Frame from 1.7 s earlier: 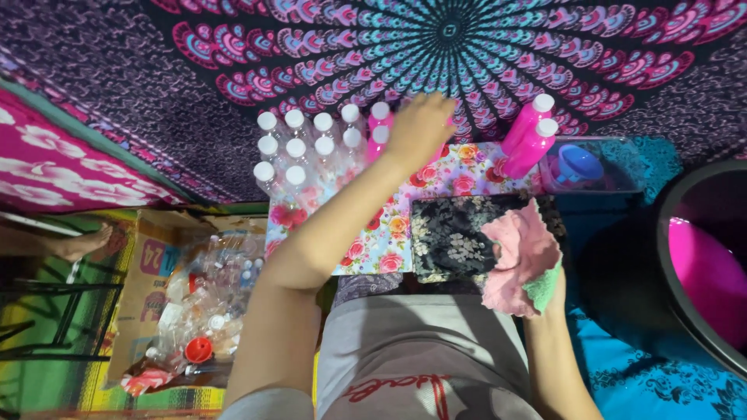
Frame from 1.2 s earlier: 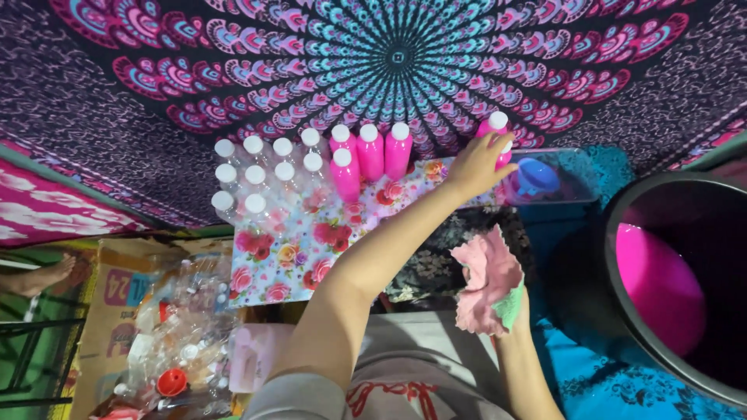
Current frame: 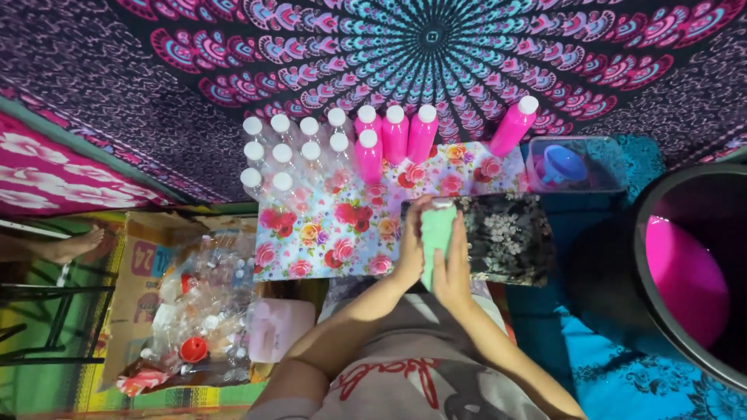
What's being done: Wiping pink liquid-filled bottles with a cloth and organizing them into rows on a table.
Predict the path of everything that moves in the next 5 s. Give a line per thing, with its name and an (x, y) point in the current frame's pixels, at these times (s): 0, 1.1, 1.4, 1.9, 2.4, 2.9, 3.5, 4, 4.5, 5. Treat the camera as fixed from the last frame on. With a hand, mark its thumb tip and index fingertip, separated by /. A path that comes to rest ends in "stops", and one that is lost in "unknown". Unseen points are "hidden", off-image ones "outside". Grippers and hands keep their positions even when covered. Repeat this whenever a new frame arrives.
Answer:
pink and green cloth: (437, 239) (454, 243) (452, 240) (463, 233) (441, 233) (451, 211) (459, 222) (464, 242) (457, 258) (463, 253)
pink bottle with white cap: (438, 233) (447, 259) (444, 261) (452, 257) (438, 239) (446, 255) (446, 259) (451, 236) (456, 259) (458, 255)
left hand: (436, 221)/(430, 197) (447, 237)/(449, 225) (447, 227)/(452, 223) (448, 246)/(455, 232) (430, 224)/(430, 209) (453, 260)/(445, 227) (426, 231)/(461, 257) (454, 237)/(449, 211) (453, 260)/(445, 220) (464, 279)/(450, 228)
right hand: (439, 250)/(453, 219) (460, 238)/(454, 232) (460, 224)/(456, 220) (476, 206)/(469, 206) (442, 242)/(454, 213) (451, 215)/(454, 189) (473, 219)/(464, 211) (453, 251)/(468, 228) (466, 232)/(465, 229) (463, 228)/(470, 230)

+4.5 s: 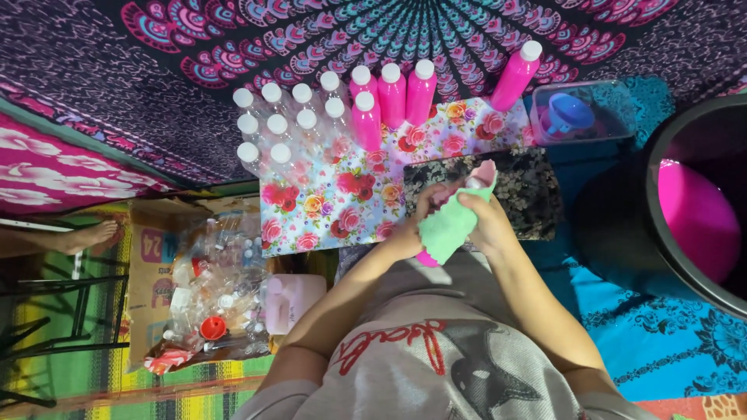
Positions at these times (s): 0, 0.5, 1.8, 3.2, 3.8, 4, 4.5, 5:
pink and green cloth: (451, 222) (457, 215) (468, 211) (445, 264) (458, 211) (423, 211) (435, 270) (454, 235)
pink bottle with white cap: (449, 222) (451, 218) (448, 211) (459, 234) (444, 239) (448, 253) (433, 236) (436, 234)
left hand: (447, 224)/(437, 185) (460, 243)/(443, 193) (439, 235)/(454, 201) (464, 247)/(444, 213) (465, 245)/(448, 213) (421, 246)/(417, 216) (447, 247)/(435, 217) (452, 259)/(446, 221)
right hand: (459, 195)/(458, 191) (455, 190)/(463, 192) (453, 222)/(486, 185) (457, 212)/(440, 219) (461, 211)/(452, 224) (457, 215)/(447, 226) (453, 234)/(432, 237) (453, 261)/(455, 218)

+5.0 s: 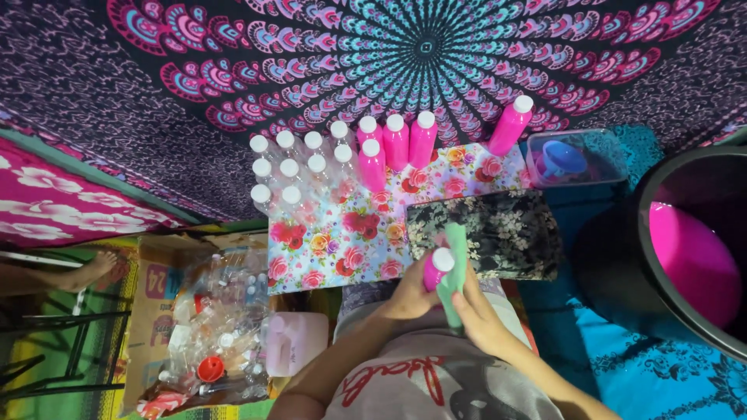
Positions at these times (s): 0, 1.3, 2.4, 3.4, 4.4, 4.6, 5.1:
pink and green cloth: (454, 271) (443, 276) (485, 263) (509, 264) (511, 262) (510, 263) (489, 265)
pink bottle with white cap: (437, 270) (430, 250) (461, 270) (403, 175) stops
left hand: (453, 295)/(446, 257) (444, 262)/(433, 232) (480, 313)/(482, 293) (414, 171)/(411, 152) (398, 167)/(403, 149) (404, 167)/(407, 145) (472, 143)/(475, 127)
right hand: (454, 297)/(455, 254) (425, 282)/(448, 247) (488, 245)/(461, 251) (530, 249)/(515, 244) (532, 250)/(515, 245) (530, 245)/(512, 241) (497, 256)/(494, 257)

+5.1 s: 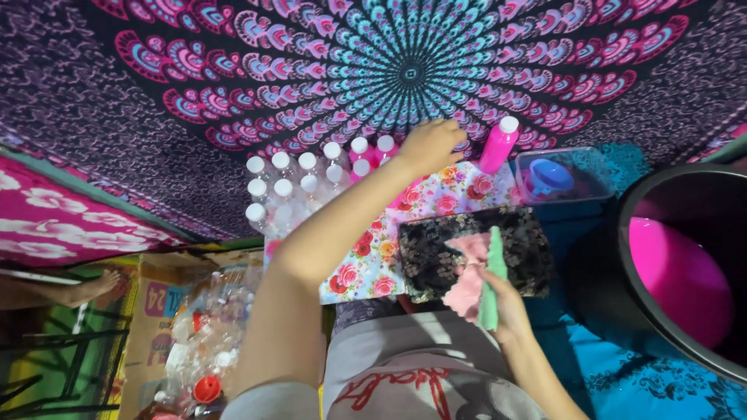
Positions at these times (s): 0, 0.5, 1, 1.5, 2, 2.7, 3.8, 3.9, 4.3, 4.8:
pink and green cloth: (477, 276) (465, 283) (463, 281) (459, 268) (431, 260) (437, 264) (452, 342) (445, 328) (460, 277) (451, 281)
pink bottle with white cap: (498, 146) (497, 146) (481, 164) (435, 265) (428, 295) (428, 285) (454, 310) (451, 295) (438, 269) (437, 260)
left hand: (459, 156)/(461, 141) (505, 146)/(505, 115) (483, 164)/(481, 136) (432, 246)/(426, 224) (436, 273)/(434, 244) (417, 258)/(407, 227) (468, 330)/(480, 303) (466, 313)/(472, 282) (459, 286)/(431, 254) (438, 273)/(434, 242)
right hand: (485, 267)/(482, 268) (476, 274)/(457, 272) (478, 272)/(460, 270) (455, 298)/(457, 274) (442, 280)/(436, 250) (441, 288)/(445, 259) (465, 274)/(452, 279) (466, 269)/(452, 278) (472, 262)/(453, 267) (438, 286)/(456, 252)

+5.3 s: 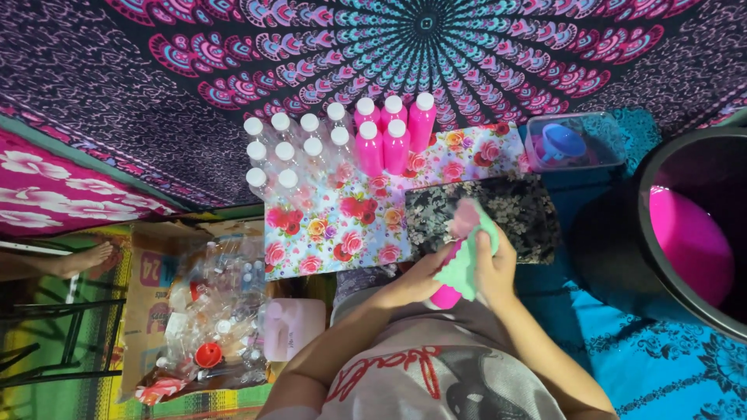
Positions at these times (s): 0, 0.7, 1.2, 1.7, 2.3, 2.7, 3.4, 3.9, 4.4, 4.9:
pink and green cloth: (467, 247) (458, 231) (435, 241) (463, 254) (455, 270) (468, 237) (451, 253) (461, 244) (442, 290) (459, 294)
pink bottle with white cap: (452, 274) (444, 264) (448, 221) (448, 236) (446, 287) (455, 254) (430, 233) (453, 251) (468, 271) (452, 259)
left hand: (460, 272)/(467, 255) (446, 233)/(462, 253) (429, 217)/(442, 221) (468, 254)/(446, 213) (446, 295)/(461, 269) (476, 271)/(462, 243) (467, 240)/(432, 211) (473, 263)/(459, 233) (480, 270)/(473, 242) (453, 276)/(462, 236)
right hand: (479, 234)/(471, 245) (469, 214)/(465, 197) (433, 252)/(433, 226) (459, 261)/(459, 234) (479, 240)/(460, 266) (491, 226)/(474, 250) (461, 240)/(449, 237) (463, 244)/(455, 244) (468, 244)/(459, 256) (465, 246)/(454, 264)

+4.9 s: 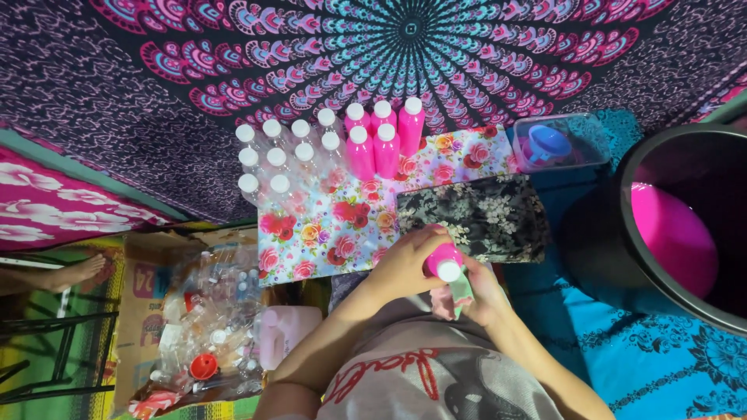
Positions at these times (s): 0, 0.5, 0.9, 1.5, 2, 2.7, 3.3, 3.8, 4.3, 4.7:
pink and green cloth: (452, 296) (469, 267) (492, 262) (493, 263) (491, 265) (487, 266) (484, 268) (483, 265) stops
pink bottle with white cap: (444, 261) (433, 220) (431, 164) (414, 165) stops
left hand: (445, 279)/(453, 238) (436, 238)/(447, 200) (427, 174)/(439, 136) (411, 167)/(422, 132) (408, 165)/(418, 128) (416, 175)/(432, 148) (414, 168)/(430, 149) (411, 188)/(426, 169) (415, 193)/(423, 165) (415, 192)/(427, 167)
right hand: (457, 248)/(446, 266) (486, 243)/(465, 250) (514, 248)/(495, 249) (515, 244)/(494, 245) (511, 245)/(494, 247) (501, 243)/(486, 244) (499, 244)/(481, 247) stops

